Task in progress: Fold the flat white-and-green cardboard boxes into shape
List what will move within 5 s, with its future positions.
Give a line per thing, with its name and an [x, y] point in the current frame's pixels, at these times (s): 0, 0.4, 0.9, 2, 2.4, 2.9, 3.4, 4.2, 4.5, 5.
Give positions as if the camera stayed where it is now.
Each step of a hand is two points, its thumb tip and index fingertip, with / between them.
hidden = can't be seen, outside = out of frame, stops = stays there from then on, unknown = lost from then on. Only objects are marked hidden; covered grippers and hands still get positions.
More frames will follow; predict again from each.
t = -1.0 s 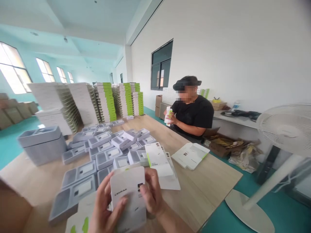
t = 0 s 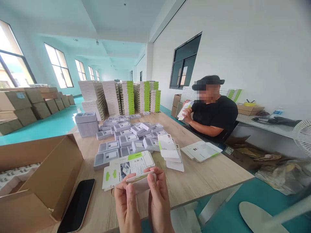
white-and-green cardboard box: [141, 183] [138, 181] [136, 182] [137, 182] [137, 179] [136, 181] [135, 180] [135, 176] [136, 177] [134, 188]
left hand: [127, 182]/[129, 184] [127, 177]/[126, 187] [126, 174]/[119, 181] [125, 177]/[126, 175] [130, 173]/[129, 171] [133, 171]/[133, 171] [124, 170]/[129, 169] [128, 171]/[131, 170] [125, 168]/[131, 170] [131, 166]/[129, 167]
right hand: [151, 173]/[149, 174] [147, 172]/[144, 173] [143, 174]/[141, 175] [147, 171]/[143, 170] [147, 170]/[143, 163] [146, 171]/[140, 166] [146, 168]/[136, 165] [146, 158]/[139, 162] [142, 165]/[139, 162] [141, 170]/[139, 158]

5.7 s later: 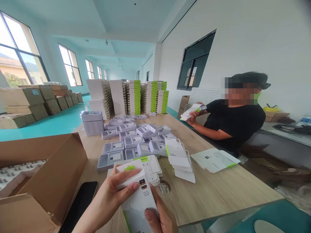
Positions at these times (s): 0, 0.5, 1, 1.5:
white-and-green cardboard box: [138, 199] [140, 195] [222, 178] [198, 152]
small stack of white-and-green boxes: [177, 153] [177, 153] [177, 153] [183, 145]
right hand: [147, 207]/[147, 184] [158, 208]/[153, 191] [236, 182]/[233, 184] [207, 159]/[208, 158]

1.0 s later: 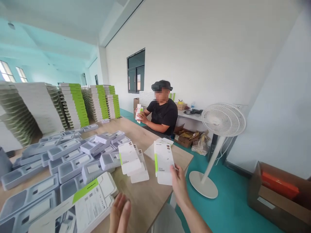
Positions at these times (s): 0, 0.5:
white-and-green cardboard box: [164, 163] [148, 147]
small stack of white-and-green boxes: [130, 158] [134, 147]
right hand: [171, 162]/[171, 164] [155, 151]/[156, 149]

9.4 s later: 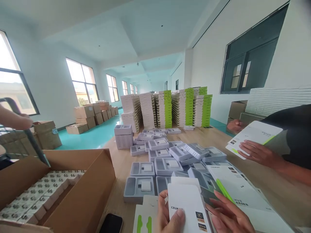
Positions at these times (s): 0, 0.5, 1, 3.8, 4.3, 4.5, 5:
white-and-green cardboard box: [187, 208] outside outside hidden hidden hidden hidden
left hand: [179, 207]/[171, 194] [198, 223]/[185, 204] [202, 227]/[187, 207] unknown

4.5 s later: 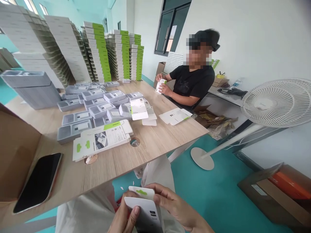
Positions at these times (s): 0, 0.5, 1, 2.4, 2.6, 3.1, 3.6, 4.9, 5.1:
white-and-green cardboard box: [144, 210] [110, 166] [112, 159] [105, 144] [104, 143] [104, 141] [103, 139] [110, 142] [110, 142]
left hand: [138, 203]/[141, 204] [96, 175]/[103, 162] [103, 163]/[113, 146] [86, 135]/[98, 136] [88, 132]/[100, 134] [91, 134]/[92, 136] [87, 132]/[89, 137] [93, 137]/[100, 139] [95, 138]/[100, 141]
right hand: [152, 194]/[140, 192] [117, 153]/[103, 149] [109, 149]/[104, 139] [103, 125]/[103, 133] [104, 127]/[105, 133] [106, 128]/[107, 127] [104, 122]/[107, 123] [114, 132]/[114, 136] [116, 133]/[116, 138]

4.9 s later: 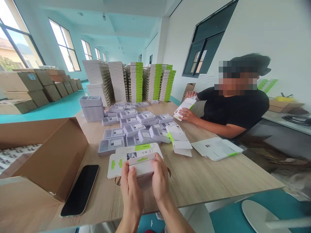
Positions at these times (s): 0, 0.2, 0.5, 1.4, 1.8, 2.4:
white-and-green cardboard box: [142, 168] [143, 168] [143, 170] [138, 168] [174, 163] [200, 150]
left hand: [132, 162]/[135, 164] [133, 162]/[136, 166] [135, 163]/[137, 163] [134, 163]/[135, 160] [162, 183]/[158, 177] [129, 172]/[135, 163]
right hand: [151, 160]/[150, 165] [152, 161]/[152, 167] [152, 160]/[145, 162] [152, 176]/[147, 168] [186, 168]/[181, 164] [217, 154]/[222, 154]

